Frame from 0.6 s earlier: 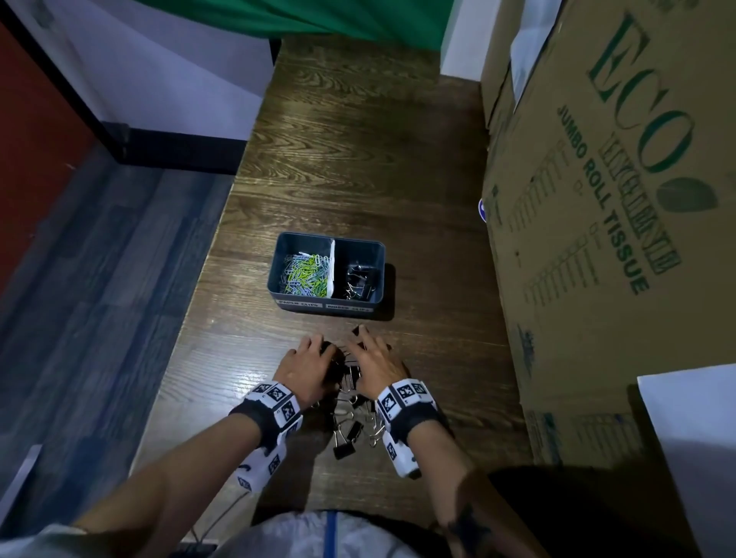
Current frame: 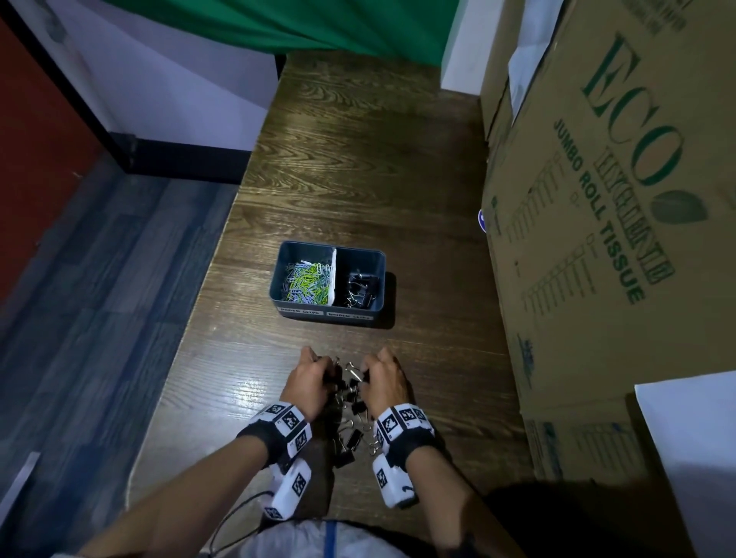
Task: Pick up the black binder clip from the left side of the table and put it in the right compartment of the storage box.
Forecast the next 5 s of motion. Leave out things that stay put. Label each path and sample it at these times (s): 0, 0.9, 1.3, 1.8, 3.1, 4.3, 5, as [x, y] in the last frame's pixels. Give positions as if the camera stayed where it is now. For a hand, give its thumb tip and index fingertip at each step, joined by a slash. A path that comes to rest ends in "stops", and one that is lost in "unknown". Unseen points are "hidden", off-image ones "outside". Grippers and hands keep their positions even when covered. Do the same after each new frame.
black binder clip: [363, 374] [376, 276] hidden hidden hidden hidden hidden
black binder clip: [331, 374] [339, 355] hidden hidden hidden hidden hidden
black binder clip: hidden hidden [348, 385] [348, 385] [348, 385] [348, 385] [366, 391]
left hand: [331, 389]/[330, 379] [345, 364]/[340, 346] [337, 442]/[348, 375] [338, 410]/[339, 377] [327, 392]/[336, 375] [326, 421]/[341, 381] [347, 328]/[347, 322]
right hand: [368, 386]/[360, 372] [369, 282]/[373, 267] [375, 433]/[363, 362] [374, 418]/[369, 395] [382, 329]/[376, 326] [360, 414]/[350, 372] [360, 406]/[365, 387]

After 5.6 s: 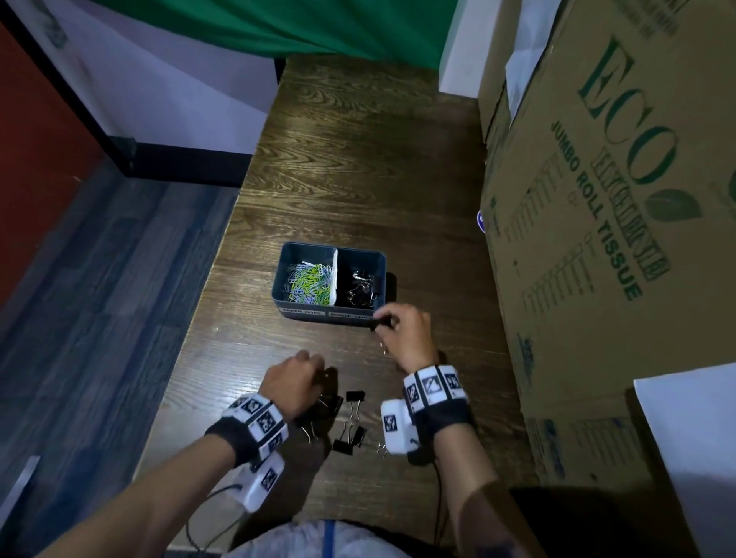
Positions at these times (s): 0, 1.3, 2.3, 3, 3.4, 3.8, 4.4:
black binder clip: [355, 397] [365, 404] [386, 307] hidden hidden hidden hidden
black binder clip: [343, 446] [343, 446] [343, 446] [335, 423] [331, 411] [332, 419] [354, 290]
black binder clip: hidden hidden hidden hidden [347, 396] [370, 394] [387, 302]
left hand: [323, 383]/[323, 365] [326, 424]/[333, 389] [341, 328]/[344, 315] [334, 430]/[345, 381] [318, 414]/[326, 394] [324, 398]/[316, 392] [355, 291]/[348, 287]
right hand: [379, 327]/[372, 316] [365, 428]/[371, 390] [382, 314]/[381, 311] [359, 413]/[347, 375] [354, 410]/[342, 379] [367, 408]/[367, 390] [378, 311]/[385, 290]

